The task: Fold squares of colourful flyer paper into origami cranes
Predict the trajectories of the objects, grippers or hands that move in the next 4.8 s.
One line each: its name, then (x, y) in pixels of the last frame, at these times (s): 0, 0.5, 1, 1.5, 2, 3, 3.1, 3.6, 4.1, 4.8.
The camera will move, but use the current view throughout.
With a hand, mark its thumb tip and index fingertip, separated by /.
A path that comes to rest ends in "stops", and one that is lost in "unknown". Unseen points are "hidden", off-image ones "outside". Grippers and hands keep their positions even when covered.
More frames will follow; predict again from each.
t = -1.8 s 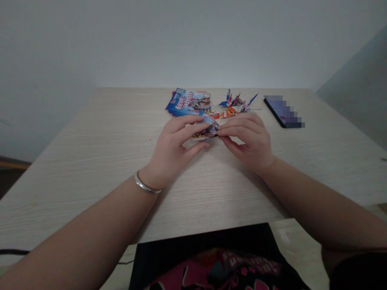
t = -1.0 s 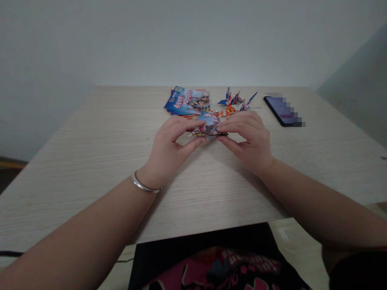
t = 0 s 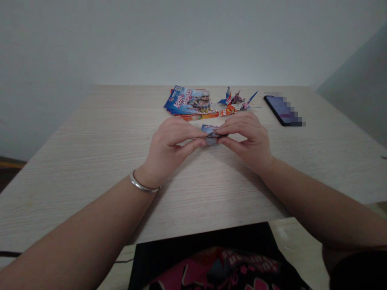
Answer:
partly folded colourful flyer square: (210, 135) (211, 133) (210, 126) (210, 121) (211, 124) (207, 120) (207, 120) (211, 123) (212, 126) (213, 126)
left hand: (205, 141)/(208, 140) (205, 137)/(206, 140) (208, 140)/(206, 143) (207, 140)/(206, 143) (206, 139)/(199, 145) (199, 138)/(199, 144) (199, 139)/(199, 144) (198, 136)/(196, 139) (192, 134)/(191, 129) (200, 131)/(199, 131)
right hand: (216, 139)/(215, 135) (214, 138)/(215, 135) (210, 143)/(216, 143) (212, 142)/(213, 142) (212, 140)/(213, 142) (213, 137)/(214, 138) (213, 137)/(215, 138) (216, 137)/(219, 123) (218, 135)/(224, 112) (217, 133)/(226, 103)

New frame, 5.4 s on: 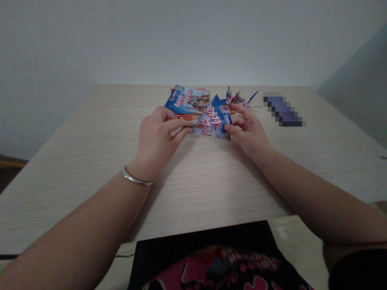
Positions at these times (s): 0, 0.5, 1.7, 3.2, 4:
partly folded colourful flyer square: (212, 122) (207, 118) (206, 137) (204, 134) (202, 137)
left hand: (190, 128)/(193, 124) (185, 124)/(180, 100) (198, 153)/(203, 151) (193, 134)/(192, 133) (201, 151)/(198, 118)
right hand: (223, 127)/(226, 106) (225, 128)/(224, 125) (221, 146)/(217, 146) (215, 146)/(211, 139) (215, 144)/(209, 143)

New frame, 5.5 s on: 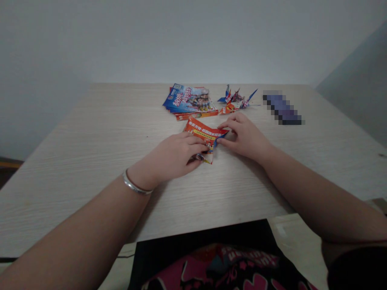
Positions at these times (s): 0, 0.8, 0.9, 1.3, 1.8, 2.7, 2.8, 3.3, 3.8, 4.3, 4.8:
partly folded colourful flyer square: (204, 138) (203, 139) (203, 138) (203, 136) (203, 136) (199, 131) (200, 132) (200, 135) (200, 137) (201, 132) (201, 131)
left hand: (202, 160)/(208, 152) (203, 163)/(208, 155) (203, 163)/(208, 156) (203, 159)/(206, 158) (203, 152)/(202, 150) (201, 142)/(195, 142) (201, 141)/(194, 142) (204, 138)/(198, 130) unknown
right hand: (218, 140)/(217, 131) (214, 142)/(218, 145) (214, 140)/(217, 143) (212, 140)/(216, 141) (209, 140)/(212, 136) (210, 137)/(207, 141) (210, 138)/(206, 141) (210, 139)/(210, 138) (210, 136)/(215, 135) (212, 135)/(222, 131) (213, 132)/(222, 129)

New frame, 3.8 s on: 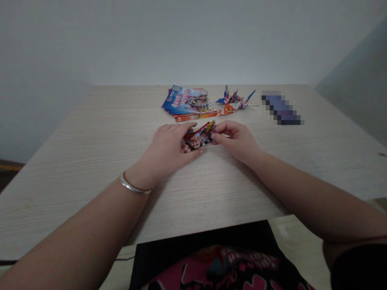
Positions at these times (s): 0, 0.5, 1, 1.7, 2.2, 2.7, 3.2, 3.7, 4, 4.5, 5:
partly folded colourful flyer square: (199, 138) (200, 133) (199, 133) (199, 134) (200, 134) (204, 128) stops
right hand: (209, 137)/(213, 136) (211, 136)/(221, 132) (212, 133)/(220, 130) (209, 138)/(213, 137) (208, 138)/(210, 141) (210, 136)/(210, 137) (213, 135)/(215, 135) (208, 140)/(209, 138) stops

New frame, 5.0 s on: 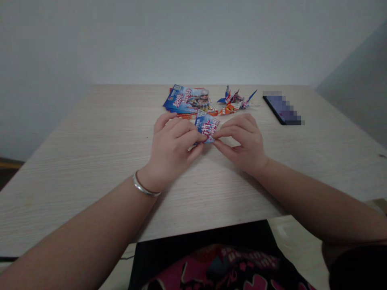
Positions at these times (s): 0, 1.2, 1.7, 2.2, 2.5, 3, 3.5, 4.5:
partly folded colourful flyer square: (206, 127) (205, 127) (206, 132) (210, 134) (210, 135) (211, 141) (211, 142) (211, 123)
left hand: (205, 139)/(203, 142) (206, 141)/(200, 145) (205, 140)/(200, 144) (197, 133)/(196, 136) (195, 135)/(200, 137) (205, 141)/(203, 146) (204, 142)/(204, 148) (205, 140)/(208, 131)
right hand: (212, 140)/(212, 141) (213, 137)/(214, 140) (214, 135)/(214, 138) (216, 135)/(214, 127) (213, 138)/(212, 131) (210, 140)/(209, 142) (213, 141)/(210, 144) (221, 127)/(226, 108)

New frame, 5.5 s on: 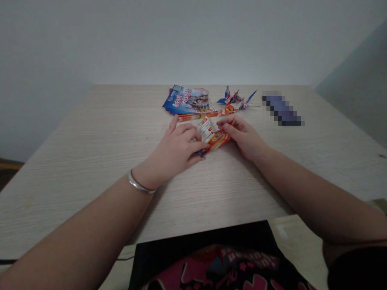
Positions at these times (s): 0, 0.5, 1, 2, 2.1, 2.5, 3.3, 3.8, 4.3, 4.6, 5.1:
partly folded colourful flyer square: (210, 135) (209, 140) (208, 139) (208, 138) (208, 138) (209, 127) (208, 135) (208, 136) (211, 140) (208, 143) (209, 136)
left hand: (202, 157)/(208, 148) (203, 160)/(209, 150) (202, 159)/(207, 151) (203, 158)/(205, 152) (203, 155)/(204, 151) (206, 145)/(204, 142) (206, 159)/(210, 147) (204, 157)/(211, 151) (208, 153)/(208, 137) (209, 155)/(208, 128) (206, 146)/(208, 116)
right hand: (219, 126)/(219, 125) (222, 133)/(214, 120) (221, 148)/(219, 144) (211, 142)/(215, 111) (212, 142)/(214, 110) (214, 132)/(219, 107) (213, 135)/(215, 128) (215, 135)/(216, 131) (215, 135)/(216, 132) (213, 138)/(213, 137) (218, 131)/(216, 138)

